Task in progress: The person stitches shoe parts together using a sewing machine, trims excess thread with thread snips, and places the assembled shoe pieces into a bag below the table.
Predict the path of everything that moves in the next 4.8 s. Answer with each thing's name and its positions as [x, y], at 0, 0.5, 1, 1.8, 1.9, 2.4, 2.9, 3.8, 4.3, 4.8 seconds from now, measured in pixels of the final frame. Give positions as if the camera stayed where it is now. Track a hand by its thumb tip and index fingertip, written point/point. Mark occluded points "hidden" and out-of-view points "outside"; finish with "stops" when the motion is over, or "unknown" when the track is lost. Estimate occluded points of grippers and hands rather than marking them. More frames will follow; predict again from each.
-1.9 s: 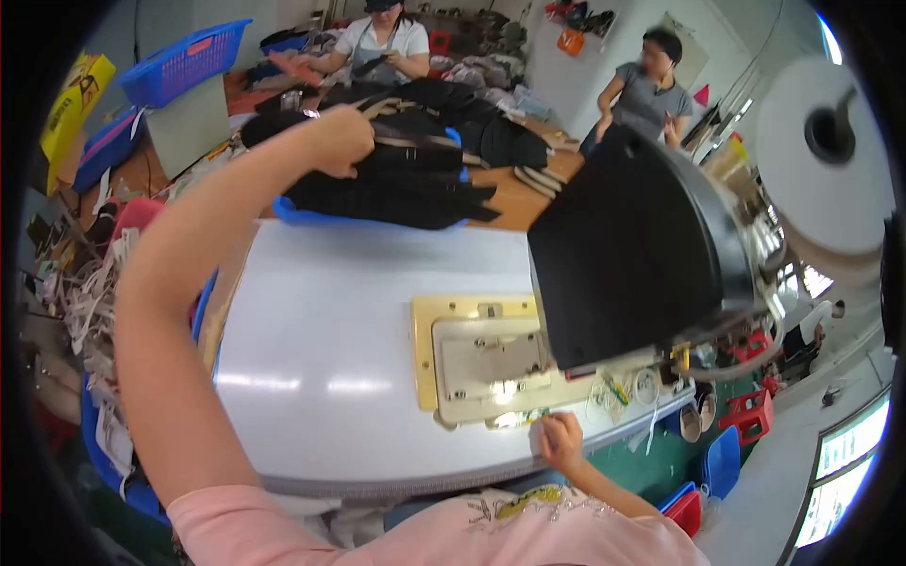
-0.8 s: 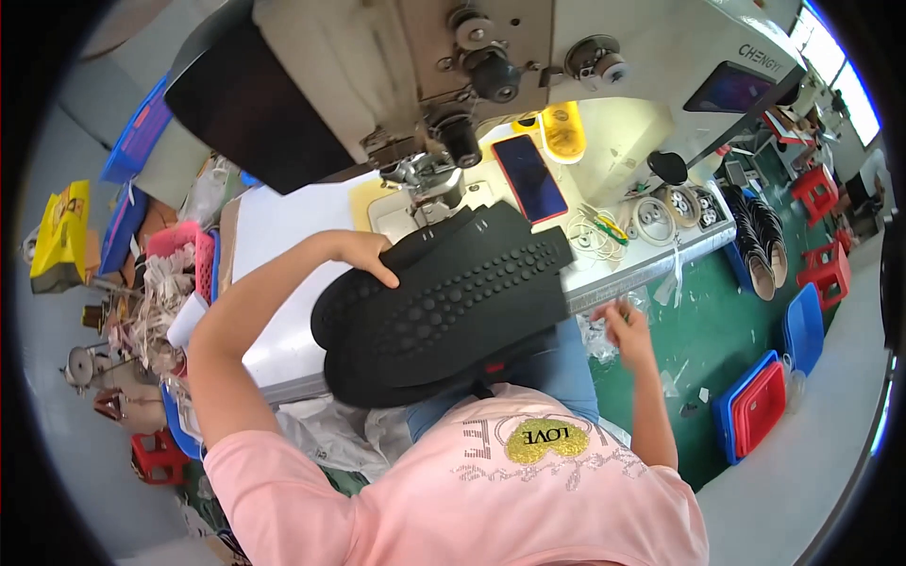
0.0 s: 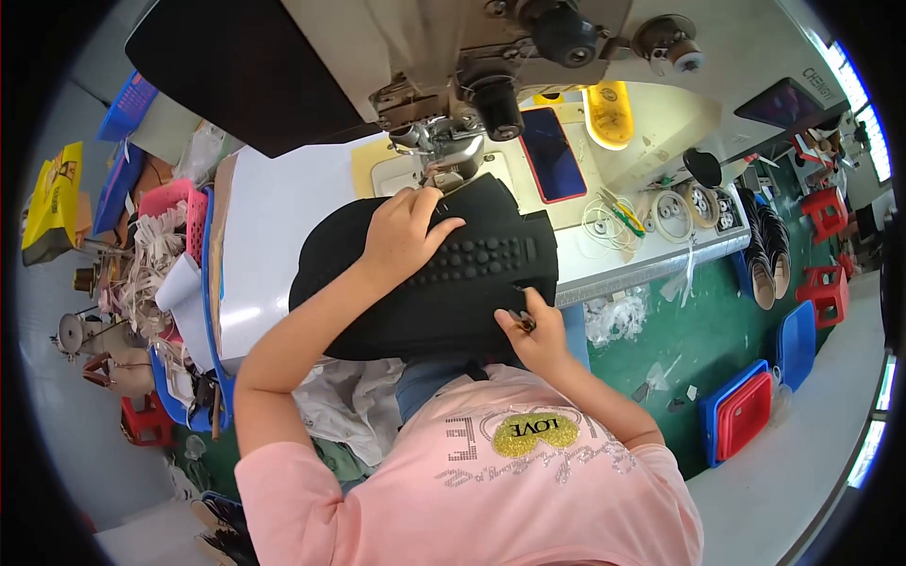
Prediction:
stack of black shoe uppers: [429, 290] [408, 288] stops
black shoe upper with tan lining: [439, 243] [424, 294] [394, 294] [403, 278] [400, 271] [371, 199] [371, 192] [378, 188] [365, 174] [371, 204]
thread snips: [522, 321] [553, 263] [495, 279] [514, 253] [512, 246] [494, 198] [491, 194] [445, 244] [446, 211] [498, 181]
left hand: [457, 226]/[437, 200] [386, 289]/[366, 267] [459, 293]/[451, 284] [432, 244]/[406, 246] [427, 244]/[406, 243] [412, 175]/[401, 172] [405, 152]/[398, 147] [406, 152]/[400, 147] [406, 148]/[401, 143] [375, 170]/[371, 167]
right hand: [500, 316]/[516, 312] [510, 278]/[498, 272] [477, 304]/[494, 285] [468, 256]/[486, 257] [462, 251]/[481, 254] [443, 209]/[448, 219] [439, 199]/[442, 209] [443, 219]/[458, 184] [451, 195]/[467, 179] [452, 185]/[494, 153]

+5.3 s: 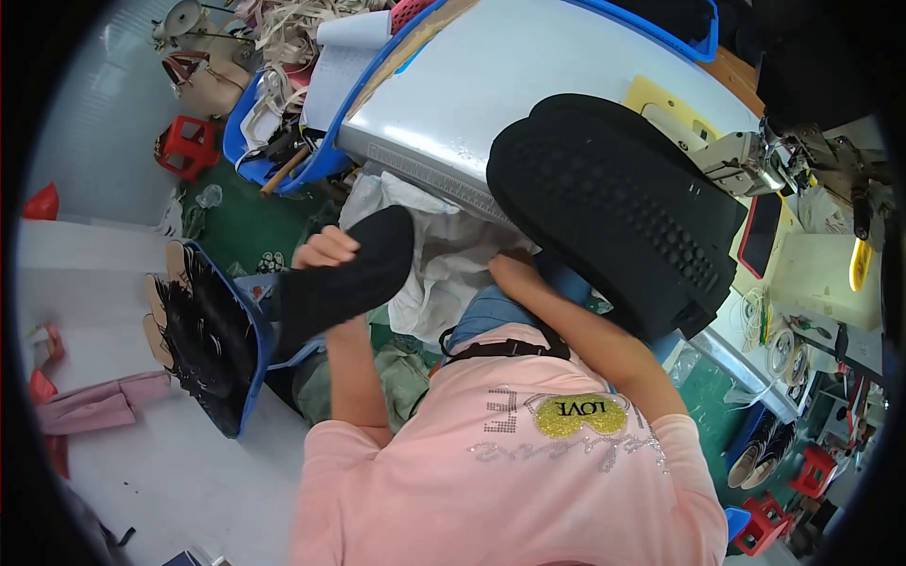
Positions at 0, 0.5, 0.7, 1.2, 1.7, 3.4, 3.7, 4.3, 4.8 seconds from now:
black shoe upper with tan lining: [347, 276] [464, 283] stops
black shoe upper with tan lining: hidden hidden hidden hidden hidden [698, 201] [666, 172] [623, 193] [660, 185]
thread snips: hidden hidden hidden [539, 299] hidden [665, 333] [727, 283] [683, 276] [721, 268]
white woven bag: [432, 269] [433, 258] [426, 255] [413, 273] [433, 266] [564, 253] stops
left hand: [299, 272]/[338, 272] [411, 311]/[404, 310] [437, 351]/[433, 352] [365, 350]/[354, 343] [432, 346]/[437, 320] [685, 231]/[715, 208] [668, 236]/[692, 213] [658, 239]/[645, 228] [700, 209]/[675, 191]
right hand: [497, 276]/[493, 271] [541, 310]/[536, 306] [531, 310]/[525, 299] [544, 308]/[550, 301] [526, 268]/[522, 260] [650, 311]/[664, 306] [734, 262]/[700, 246] [652, 277]/[675, 268] [700, 238]/[710, 255]

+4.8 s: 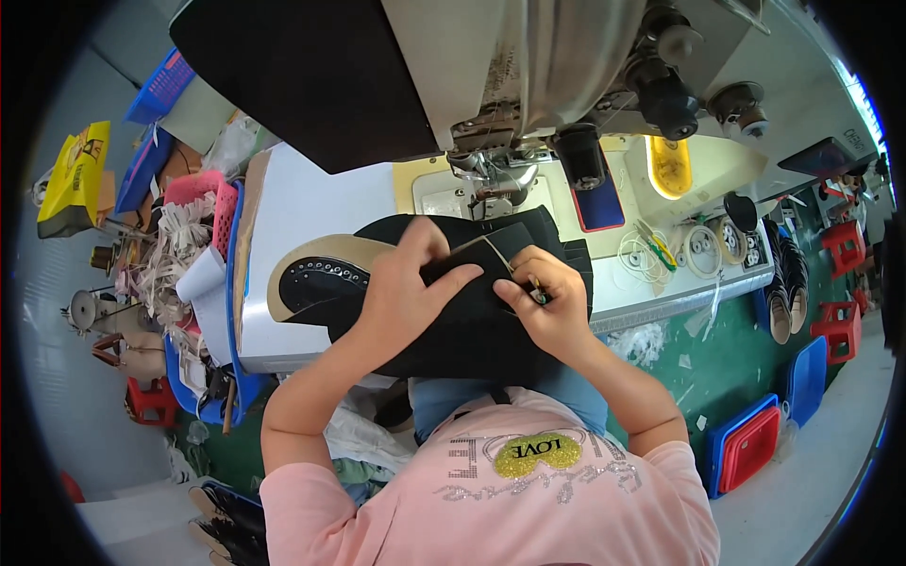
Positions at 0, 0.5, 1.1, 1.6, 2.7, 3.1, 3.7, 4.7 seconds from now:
black shoe upper with tan lining: [425, 283] [415, 236] [422, 206] [423, 197] [426, 187] [422, 196] [242, 271] [280, 287]
thread snips: [537, 290] [530, 246] [525, 226] [516, 280] [490, 236] [586, 191] [609, 196] hidden
left hand: [473, 268]/[443, 272] [468, 214]/[448, 204] [467, 189]/[454, 159] [464, 195]/[454, 155] [465, 189]/[459, 148] [462, 187]/[456, 142] [269, 228]/[261, 225] [501, 185]/[500, 172]
right hand: [495, 287]/[518, 289] [490, 249]/[499, 252] [482, 225]/[487, 229] [505, 254]/[508, 223] [501, 224]/[510, 209] [598, 144]/[566, 162] [578, 188]/[593, 152] [530, 188]/[531, 158]

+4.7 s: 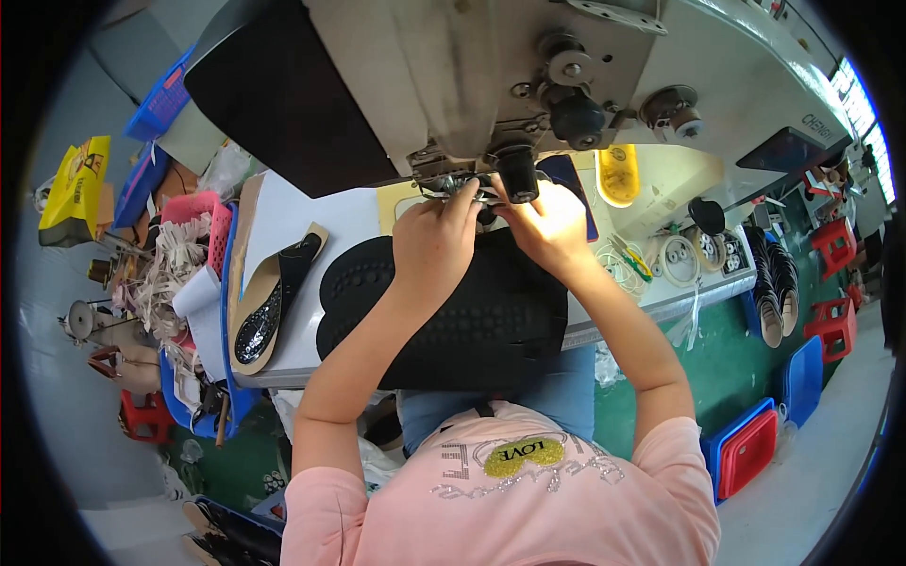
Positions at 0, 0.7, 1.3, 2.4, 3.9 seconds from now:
thread snips: hidden hidden [503, 204] [718, 230] [526, 279]
bobbin with white thread: [685, 123] [685, 123] [685, 123] [716, 184] [483, 303]
metal bobbin case: hidden [481, 190] [369, 193] [350, 200] [485, 304]
left hand: [472, 205]/[470, 194] [471, 194]/[471, 182] [374, 199]/[368, 196] [348, 201]/[347, 196] [482, 308]/[486, 263]
right hand: [501, 207]/[499, 179] [496, 214]/[520, 209] [497, 201]/[495, 186] [693, 157]/[731, 133] [515, 280]/[503, 267]

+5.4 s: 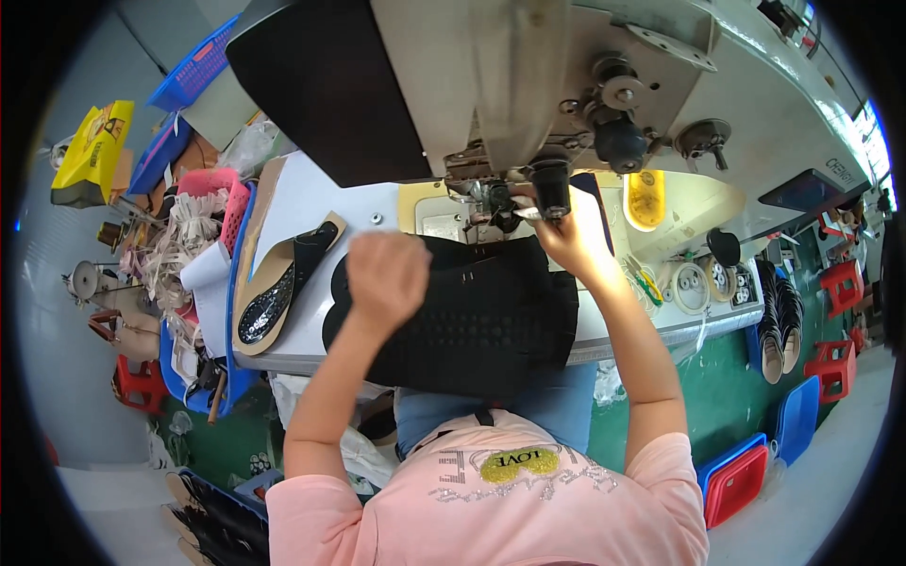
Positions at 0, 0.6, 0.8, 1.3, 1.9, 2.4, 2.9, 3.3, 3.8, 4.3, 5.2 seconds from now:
black shoe upper with tan lining: [287, 283] [284, 284] [286, 286] [280, 285] [285, 285] [282, 285] [271, 265] [352, 276] [417, 266] [419, 254] [430, 222]
thread snips: [531, 214] [593, 225] [621, 232] [713, 257] [685, 231] [664, 213] [712, 206] [697, 219] [682, 229] [732, 226] [605, 245]
empty metal bobbin: [377, 218] hidden hidden hidden [714, 157] stops
left hand: [418, 250]/[412, 238] [321, 260]/[304, 256] [319, 263]/[306, 255] [306, 255]/[296, 252] [302, 249]/[295, 249] [302, 247]/[293, 248] [279, 231]/[272, 238] [348, 263]/[327, 260] [414, 255]/[398, 250] [434, 245]/[411, 237] [451, 220]/[451, 176]
right hand: [532, 216]/[525, 198] [374, 223]/[375, 220] [368, 219]/[371, 215] [646, 204]/[677, 207] [744, 136]/[764, 151] [686, 207]/[684, 182] [704, 191]/[709, 168] [697, 196]/[699, 172] [692, 206]/[687, 182] [715, 192]/[714, 166] [527, 208]/[532, 193]

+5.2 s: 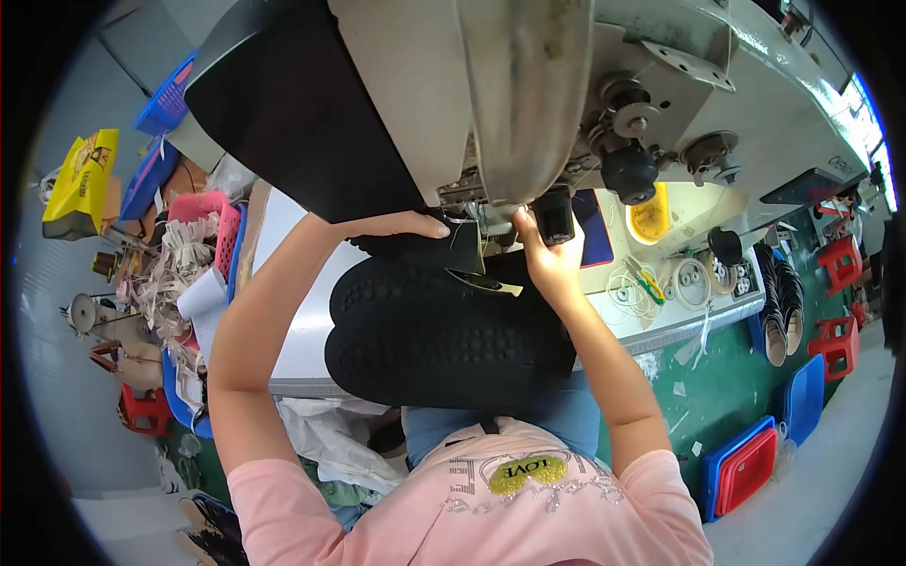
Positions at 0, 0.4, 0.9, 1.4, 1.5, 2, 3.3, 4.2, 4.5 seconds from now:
black shoe upper with tan lining: [425, 249] [426, 246] [424, 244] [422, 242] [423, 242] [422, 245] [417, 273] [405, 331] [407, 327]
thread snips: [606, 256] [561, 264] [511, 325] [494, 309] [485, 306] [472, 305] hidden [465, 328] [472, 303]
left hand: [446, 238]/[443, 190] [445, 231]/[443, 182] [444, 229]/[441, 185] [442, 231]/[438, 191] [442, 233]/[439, 196] [443, 236]/[439, 204] [439, 282]/[433, 264] [425, 354]/[427, 322] [439, 350]/[437, 311]
right hand: [523, 218]/[527, 202] [531, 242]/[538, 222] [487, 297]/[495, 281] [496, 288]/[504, 250] [495, 285]/[502, 247] [484, 291]/[497, 280] [505, 286]/[511, 283] [455, 326]/[453, 330] [465, 315]/[475, 301]

